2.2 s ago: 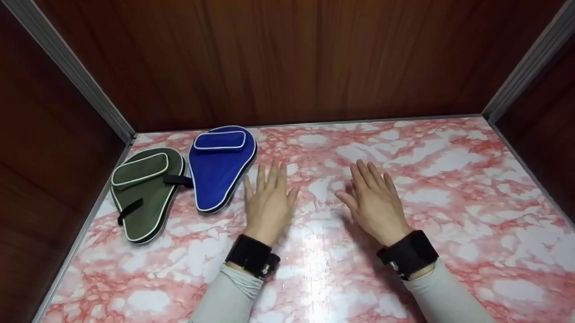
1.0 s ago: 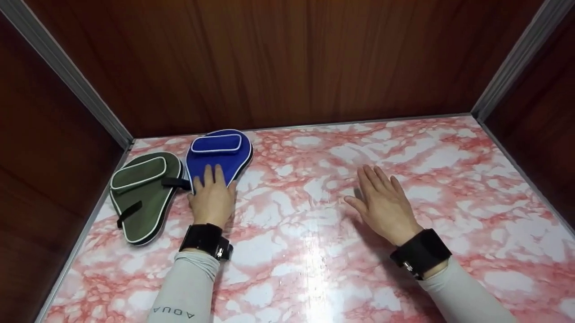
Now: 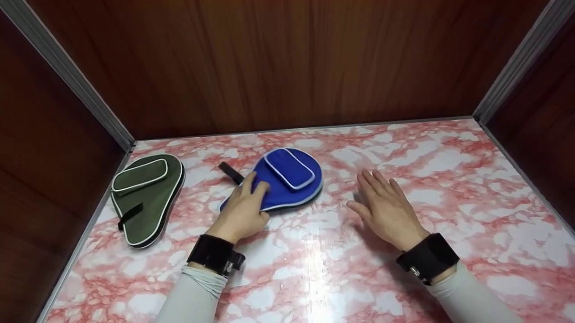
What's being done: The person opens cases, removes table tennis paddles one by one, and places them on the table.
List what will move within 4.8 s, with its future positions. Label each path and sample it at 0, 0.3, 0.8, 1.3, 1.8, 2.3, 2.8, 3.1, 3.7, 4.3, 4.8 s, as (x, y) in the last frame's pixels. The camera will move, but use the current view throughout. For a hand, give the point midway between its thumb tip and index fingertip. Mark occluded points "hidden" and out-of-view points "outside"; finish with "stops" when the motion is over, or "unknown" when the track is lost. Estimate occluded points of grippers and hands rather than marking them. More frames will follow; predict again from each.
blue paddle case: (277, 184) (290, 196) (301, 215) (303, 217) (303, 221) (303, 221) (303, 221) (307, 215) (311, 212) stops
left hand: (271, 198) (275, 208) (273, 213) (325, 204) (321, 209) (320, 207) (307, 210) (311, 201) (331, 209) stops
right hand: (358, 185) (354, 184) (344, 192) (341, 196) (347, 196) (347, 198) (345, 198) (352, 199) (358, 204) (367, 212) (368, 217)

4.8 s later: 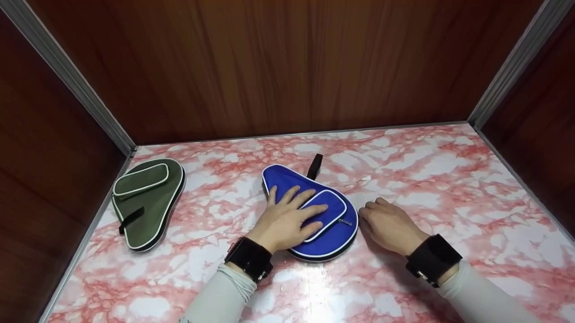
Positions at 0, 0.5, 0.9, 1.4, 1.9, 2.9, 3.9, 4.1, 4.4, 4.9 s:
left hand: (328, 212) (328, 212) (328, 211) (330, 211) (322, 228) (324, 227) (320, 221) (323, 217) unknown
right hand: (367, 220) (365, 227) (359, 233) (364, 232) (373, 212) (374, 220) (375, 216) stops

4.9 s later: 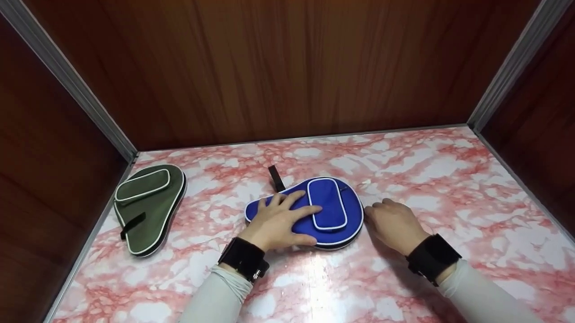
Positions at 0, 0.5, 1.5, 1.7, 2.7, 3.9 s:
right hand: (374, 218) (370, 229) (371, 211) (370, 211) (364, 225) (368, 204)

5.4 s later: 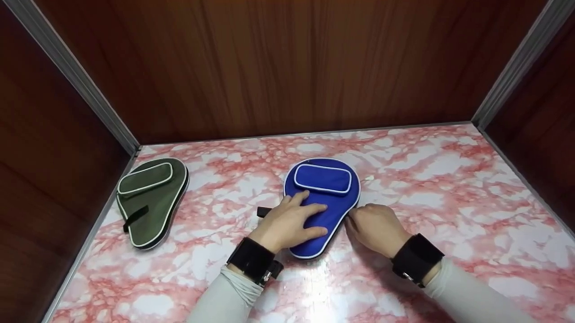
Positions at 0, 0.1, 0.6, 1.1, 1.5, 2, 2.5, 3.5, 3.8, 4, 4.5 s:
right hand: (357, 219) (358, 218) (360, 201) (360, 203) (360, 211) (361, 220) (360, 216) (372, 224) (373, 229) (371, 234) (368, 245)

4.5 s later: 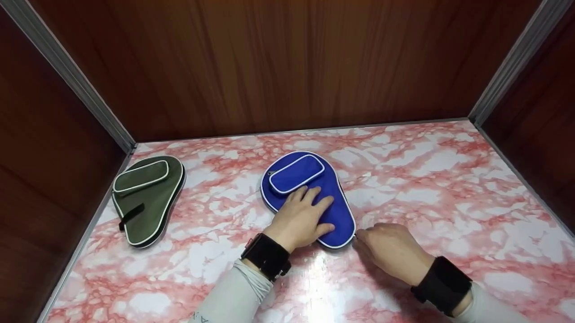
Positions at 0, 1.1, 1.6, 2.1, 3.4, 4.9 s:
right hand: (365, 241) (344, 258) (336, 258) (325, 251) (350, 212) (347, 199)

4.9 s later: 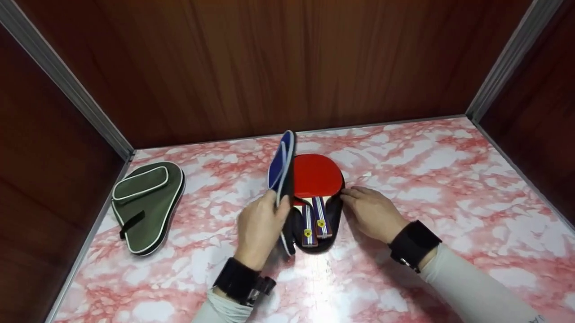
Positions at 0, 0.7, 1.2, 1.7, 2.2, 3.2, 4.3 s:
blue paddle case: (301, 197) (284, 199) stops
red table tennis paddle: (317, 186) (317, 186) (317, 186) (313, 183) (313, 183) (367, 164) (424, 147)
left hand: (286, 201) (249, 215) stops
right hand: (349, 200) (349, 198) (336, 200) (322, 212) (329, 213) (385, 189) (441, 174)

